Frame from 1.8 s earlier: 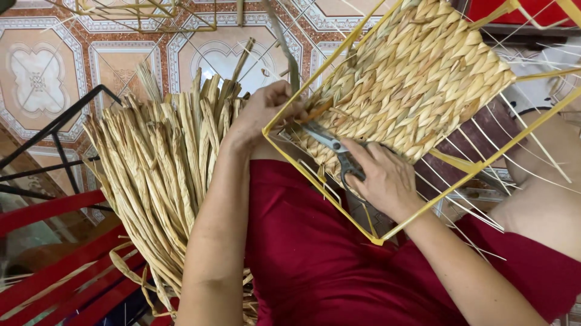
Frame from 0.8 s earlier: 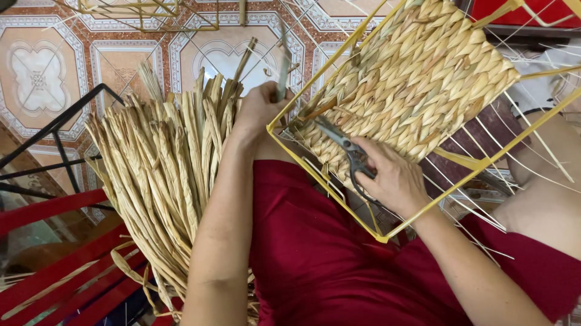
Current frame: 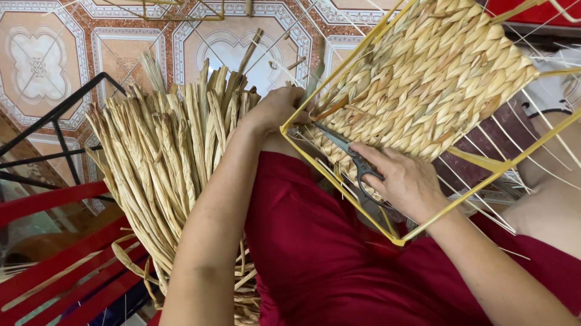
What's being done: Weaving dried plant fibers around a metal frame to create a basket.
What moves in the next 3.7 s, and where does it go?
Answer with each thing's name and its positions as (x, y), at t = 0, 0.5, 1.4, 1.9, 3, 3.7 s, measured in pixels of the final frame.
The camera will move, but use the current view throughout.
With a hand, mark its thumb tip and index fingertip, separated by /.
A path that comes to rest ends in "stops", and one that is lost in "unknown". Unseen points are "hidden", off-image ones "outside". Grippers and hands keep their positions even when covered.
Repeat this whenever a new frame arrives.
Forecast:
black-handled metal scissors: (358, 158) (362, 147) (410, 148) (409, 140) (394, 144) (378, 123)
gray-green dried fiber strand: (316, 72) (321, 70) (340, 52) (355, 45) (360, 63) (347, 39)
left hand: (307, 121)/(306, 109) (328, 108)/(324, 95) (346, 101)/(346, 87) (359, 103)/(356, 96) (350, 112)/(351, 107) (340, 94)/(344, 92)
right hand: (364, 180)/(353, 143) (370, 175)/(371, 136) (412, 180)/(420, 142) (408, 171)/(417, 131) (401, 172)/(405, 133) (381, 153)/(386, 115)

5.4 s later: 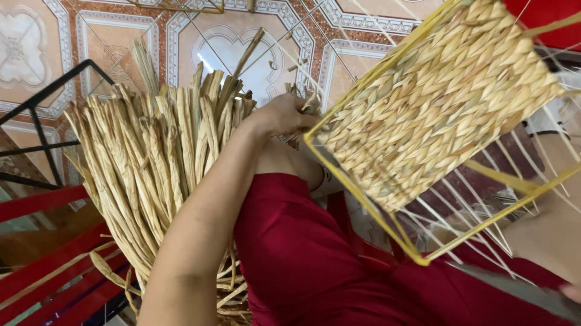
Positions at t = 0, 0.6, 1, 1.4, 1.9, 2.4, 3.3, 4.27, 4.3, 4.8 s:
black-handled metal scissors: hidden (396, 131) (387, 132) (397, 130) (393, 129) (388, 126) (398, 143) (400, 142) (401, 141) outside
yellow wire basket frame with woven base: (436, 104) (447, 89) (453, 90) (452, 89) (455, 91) (451, 89) (455, 96) (458, 97) (459, 96) (441, 100)
gray-green dried fiber strand: (307, 101) (321, 100) (323, 101) (321, 104) (322, 102) (322, 103) (325, 100) (327, 100) (329, 99) (324, 94)
left hand: (319, 121)/(313, 122) (328, 116)/(319, 123) (328, 117)/(319, 121) (331, 118)/(316, 121) (338, 122)/(319, 114) (333, 120)/(317, 100) (341, 123)/(320, 111) (344, 124)/(318, 114) (344, 124)/(320, 113) (336, 119)/(324, 116)

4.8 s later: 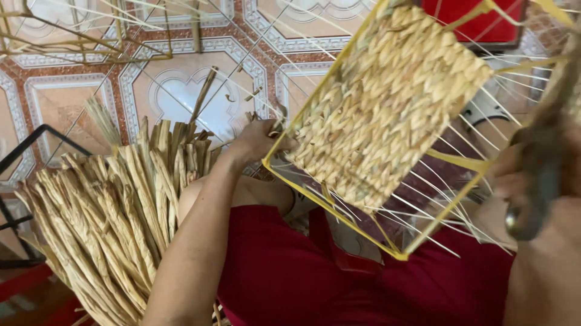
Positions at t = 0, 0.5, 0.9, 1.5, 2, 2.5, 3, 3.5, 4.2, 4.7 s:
black-handled metal scissors: (543, 145) (505, 199) (495, 197) (481, 180) (462, 127) (455, 125) (445, 117) (435, 125) (420, 122) (428, 95)
yellow wire basket frame with woven base: (389, 109) (371, 98) (371, 98) (352, 109) (345, 114) (342, 113) (346, 117) (348, 117) (355, 121) (349, 124)
left hand: (293, 143)/(284, 142) (230, 123)/(191, 101) (403, 223)/(391, 184) (351, 250)/(345, 218) (406, 78)/(405, 72) (417, 78)/(407, 75) (407, 59)/(413, 65) (401, 80)/(389, 78) (379, 59)/(377, 58) (385, 44)/(382, 47)
right hand: (508, 184)/(535, 125) (498, 215)/(500, 195) (481, 217)/(504, 190) (480, 200)/(491, 164) (455, 158)/(478, 120) (451, 156)/(469, 116) (444, 144)/(457, 109) (437, 158)/(447, 118) (427, 151)/(433, 111) (421, 131)/(443, 85)

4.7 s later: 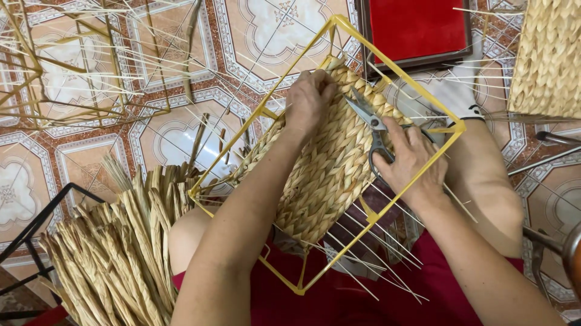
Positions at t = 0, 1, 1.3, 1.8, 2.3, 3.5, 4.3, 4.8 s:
black-handled metal scissors: (376, 126) (364, 116) (354, 107) (353, 106) (368, 127) (330, 145) (336, 145) (364, 164)
left hand: (332, 85)/(331, 87) (310, 74)/(317, 72) (328, 75)/(326, 65) (328, 64)/(318, 67) (357, 85)/(352, 83) (284, 134)/(269, 126) (274, 125)/(275, 124) (290, 133)/(288, 127)
right hand: (376, 159)/(387, 117) (362, 146)/(376, 107) (353, 138)/(366, 99) (354, 136)/(365, 98) (366, 146)/(373, 113) (342, 170)/(335, 134) (345, 168)/(340, 134) (376, 190)/(367, 153)

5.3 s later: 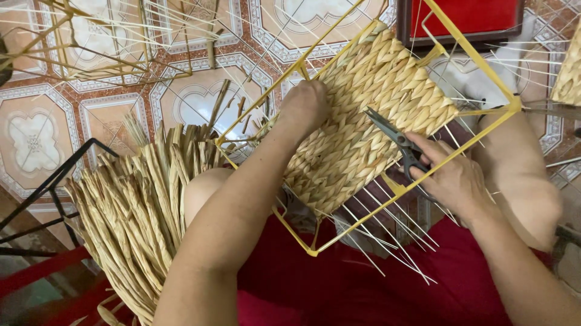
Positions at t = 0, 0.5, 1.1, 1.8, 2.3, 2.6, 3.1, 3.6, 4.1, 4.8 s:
black-handled metal scissors: (404, 143) (401, 144) (394, 142) (399, 151) (439, 146) (532, 219) (452, 109) (434, 111) (422, 110) (540, 223)
yellow wire basket frame with woven base: (359, 120) (357, 122) (360, 121) (354, 122) (354, 123) (352, 125) (347, 121) stops
left hand: (319, 103)/(314, 96) (353, 113)/(348, 108) (350, 115)/(343, 111) (350, 109)/(344, 101) (391, 111)/(392, 105) (387, 115)/(397, 103) (377, 133)/(393, 107) (384, 132)/(393, 103) (380, 131)/(394, 101) (371, 122)/(381, 111)
right hand: (413, 172)/(409, 133) (412, 174)/(408, 134) (406, 172)/(398, 133) (407, 172)/(402, 137) (443, 173)/(447, 137) (537, 245)/(520, 205) (465, 135)/(458, 100) (442, 132)/(441, 103) (436, 126)/(446, 114) (533, 243)/(544, 207)

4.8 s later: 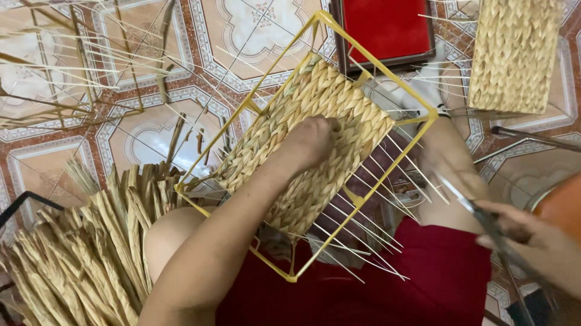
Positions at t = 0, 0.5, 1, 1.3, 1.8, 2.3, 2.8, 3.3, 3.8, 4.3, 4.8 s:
black-handled metal scissors: (481, 216) (389, 147) (381, 125) (383, 131) (382, 127) (389, 124) (388, 127) (389, 129) (387, 128) (386, 135) (406, 194)
yellow wire basket frame with woven base: (304, 145) (313, 141) (311, 141) (312, 141) (310, 142) (313, 144) (309, 144) (313, 142) (312, 145) (316, 142) (318, 142)
left hand: (330, 141)/(337, 129) (326, 120)/(326, 120) (334, 125)/(330, 124) (335, 118)/(333, 116) (337, 121)/(337, 113) (342, 105)/(345, 96) (352, 96)/(352, 92) (349, 99)/(348, 98) (347, 92)/(351, 91) (338, 86)/(345, 88) (356, 170)/(341, 160)
right hand: (479, 234)/(482, 201) (380, 168)/(396, 141) (380, 147)/(390, 118) (384, 154)/(392, 124) (381, 151)/(390, 121) (392, 151)/(397, 118) (389, 153)/(397, 117) (389, 157)/(400, 121) (387, 157)/(397, 120) (390, 163)/(397, 130) (420, 218)/(409, 183)

